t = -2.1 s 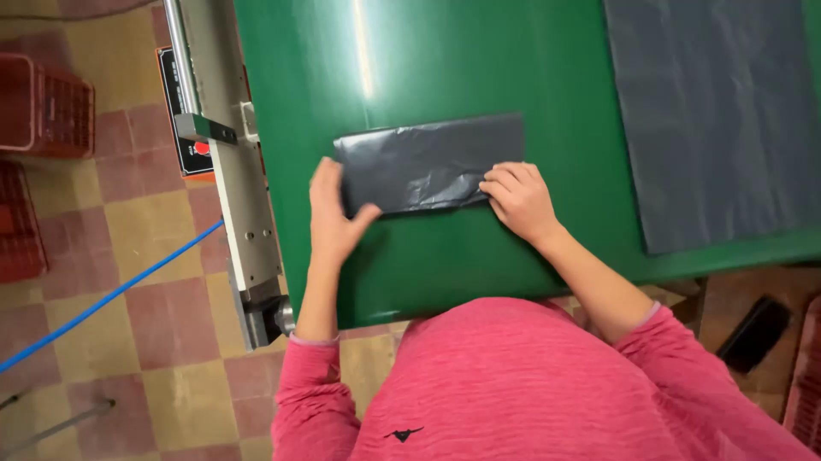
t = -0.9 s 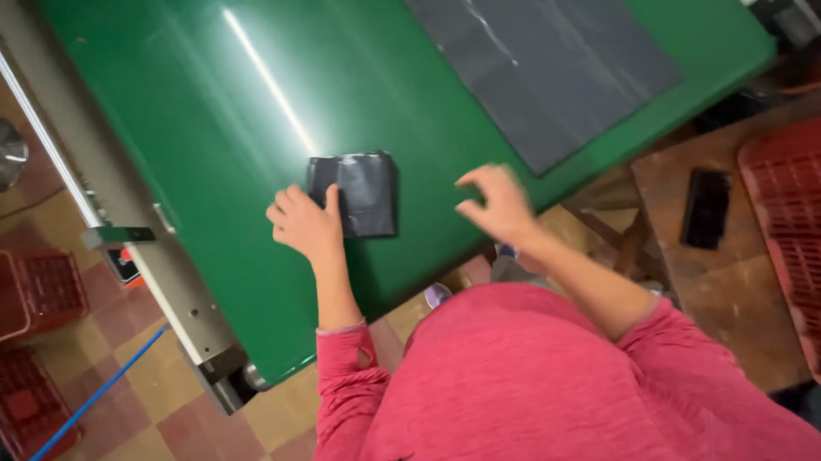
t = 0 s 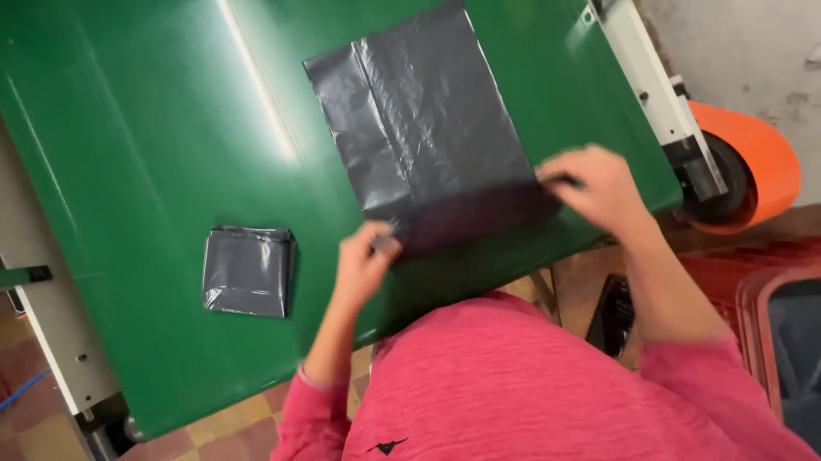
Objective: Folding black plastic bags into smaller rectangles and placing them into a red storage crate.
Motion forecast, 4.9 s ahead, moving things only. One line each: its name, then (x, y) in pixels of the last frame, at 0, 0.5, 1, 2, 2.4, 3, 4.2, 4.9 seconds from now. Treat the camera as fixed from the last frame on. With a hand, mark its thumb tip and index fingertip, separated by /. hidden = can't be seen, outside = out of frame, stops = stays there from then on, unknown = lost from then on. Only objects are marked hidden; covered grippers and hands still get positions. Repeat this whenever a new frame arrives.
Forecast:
black plastic bag: (248, 271) (248, 271) (248, 271) (248, 271) (248, 271) (269, 287) (715, 338) hidden
black plastic bag: (426, 134) (429, 129) (422, 153) (473, 210) (462, 234) (262, 284) (722, 336) hidden
left hand: (395, 244)/(390, 235) (350, 100)/(334, 105) (307, 143)/(365, 131) (450, 193)/(433, 202) (438, 243)/(419, 239) (242, 272)/(214, 276) (456, 367)/(451, 350) (405, 402)/(388, 382)
right hand: (551, 187)/(546, 175) (446, 60)/(444, 32) (490, 150)/(482, 143) (494, 232)/(491, 216) (478, 246)/(482, 230) (275, 282)/(275, 250) (739, 358)/(763, 365) (758, 333)/(788, 315)

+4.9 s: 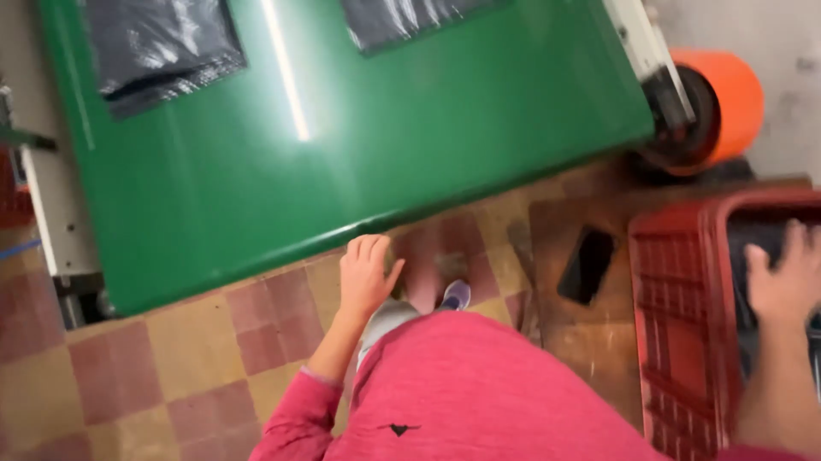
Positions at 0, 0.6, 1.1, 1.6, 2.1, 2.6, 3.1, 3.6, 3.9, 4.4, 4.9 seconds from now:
black plastic bag: (164, 45) (193, 167) (211, 162) (218, 134) (227, 115) (228, 128) (215, 168) (246, 188) (274, 173) (270, 170) (295, 180)
black plastic bag: (417, 18) (417, 18) (417, 18) (417, 18) (417, 18) (417, 18) (417, 18) (417, 18) (417, 18) (417, 18) (470, 106)
left hand: (400, 261)/(386, 238) (223, 223)/(216, 198) (247, 242)/(232, 217) (176, 262)/(175, 244) (137, 78)/(131, 76) (145, 93)/(122, 82) (69, 155)/(123, 147) (191, 242)/(188, 238) (196, 133)/(224, 164) (287, 188)/(264, 150) (449, 232)/(472, 222)
right hand: (755, 251)/(790, 238) (361, 249)/(353, 253) (315, 213)/(329, 217) (357, 227)/(353, 226) (257, 25)/(274, 47) (243, 63)/(236, 43) (249, 178)/(235, 169) (201, 248)/(179, 222) (271, 197)/(269, 197) (399, 263)/(397, 256) (510, 269)/(500, 239)

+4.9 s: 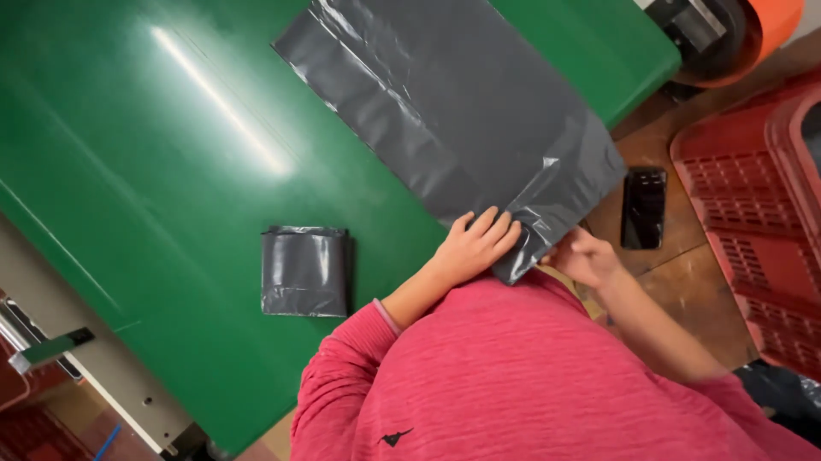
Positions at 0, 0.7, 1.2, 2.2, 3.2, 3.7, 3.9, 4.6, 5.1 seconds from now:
black plastic bag: (305, 271) (305, 271) (305, 271) (305, 271) (305, 271) (372, 287) (372, 285) (565, 269) (746, 233)
black plastic bag: (455, 115) (421, 62) (427, 77) (504, 128) (519, 174) (351, 311) (351, 307) (613, 281) (765, 233)
left hand: (499, 243)/(517, 222) (338, 64)/(330, 66) (386, 84)/(370, 83) (494, 196)/(482, 197) (484, 195)/(476, 195) (340, 295)/(321, 301) (343, 291)/(315, 290) (529, 309)/(521, 291) (565, 334)/(566, 316)
right hand: (577, 245)/(549, 219) outside (428, 6)/outside (502, 198)/(486, 170) (538, 180)/(538, 156) (374, 305)/(371, 261) (379, 296)/(380, 256) (627, 281)/(638, 271) (790, 245)/(812, 241)

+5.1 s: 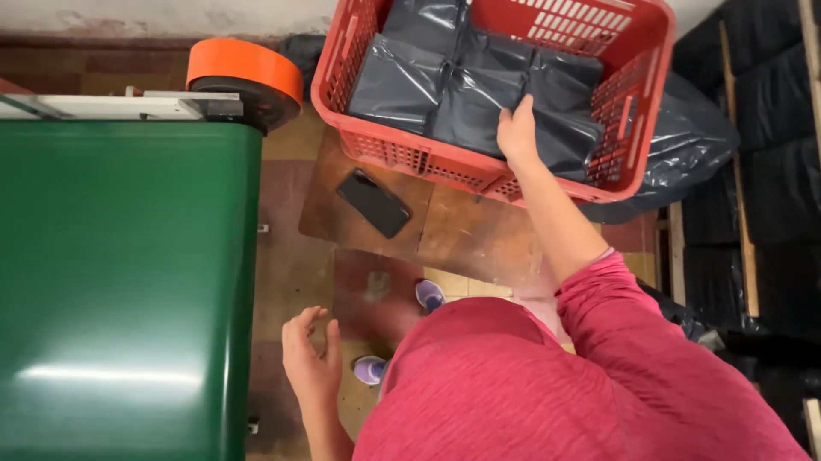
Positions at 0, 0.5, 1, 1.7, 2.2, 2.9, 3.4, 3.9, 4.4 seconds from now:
black plastic bag: (480, 109) (514, 137) hidden hidden hidden hidden hidden hidden hidden
left hand: (333, 321)/(318, 308) (320, 335)/(300, 322) outside outside outside outside outside outside outside
right hand: (510, 104)/(524, 89) (436, 176)/(453, 167) (274, 449)/(231, 450) outside outside (4, 425)/(12, 418) (65, 427)/(46, 423) outside outside

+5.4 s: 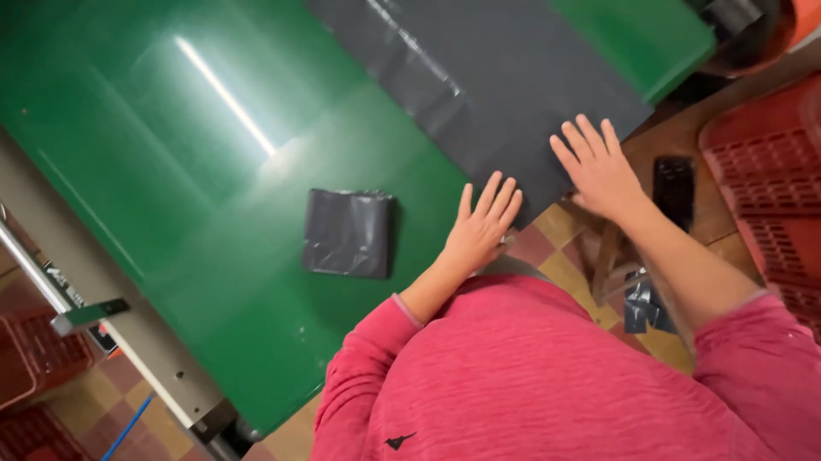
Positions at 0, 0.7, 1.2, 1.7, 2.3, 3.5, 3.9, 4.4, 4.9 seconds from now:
black plastic bag: (349, 233) (349, 233) (349, 233) (349, 233) (349, 233) (349, 233) (365, 249) (379, 250) outside
black plastic bag: (481, 77) (505, 22) (486, 43) (496, 61) (553, 110) (373, 255) (338, 264) (403, 261) outside
left hand: (506, 245)/(518, 192) (413, 58)/(414, 56) (399, 39)/(362, 35) (380, 118)/(414, 103) (529, 190)/(514, 182) (352, 257)/(337, 260) (335, 251)/(310, 246) (385, 265)/(379, 247) (510, 278)/(506, 260)
right hand: (573, 196)/(553, 138) outside outside (554, 74)/(546, 65) (533, 192)/(517, 167) (410, 237)/(405, 207) (368, 256)/(379, 217) (403, 259)/(395, 215) outside

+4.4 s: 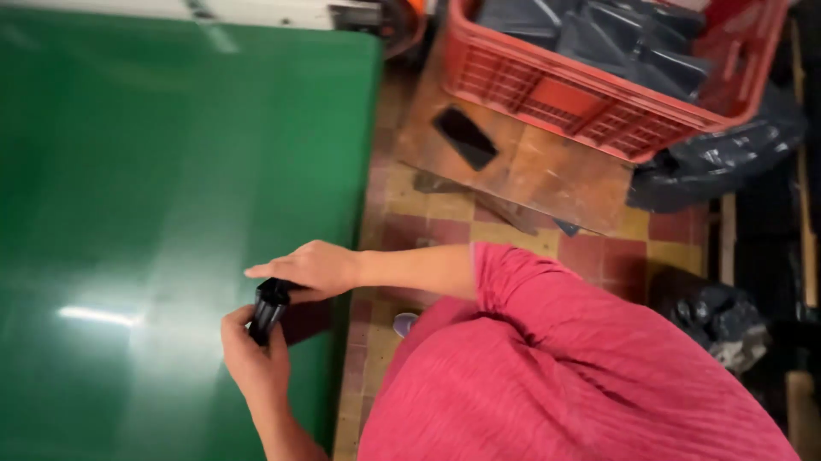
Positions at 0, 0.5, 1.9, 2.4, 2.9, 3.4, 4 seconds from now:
black plastic bag: (268, 311) (629, 80) hidden hidden hidden hidden hidden
black plastic bag: (272, 309) (638, 69) hidden hidden hidden hidden hidden
black plastic bag: hidden hidden outside outside outside outside (171, 457)
left hand: (275, 321)/(255, 310) (388, 252)/(372, 240) outside outside outside outside outside
right hand: (290, 304)/(250, 271) (668, 70)/(692, 47) (361, 351)/(359, 346) (336, 380)/(345, 377) (329, 437)/(310, 404) (275, 349)/(300, 370) (112, 407)/(70, 396)

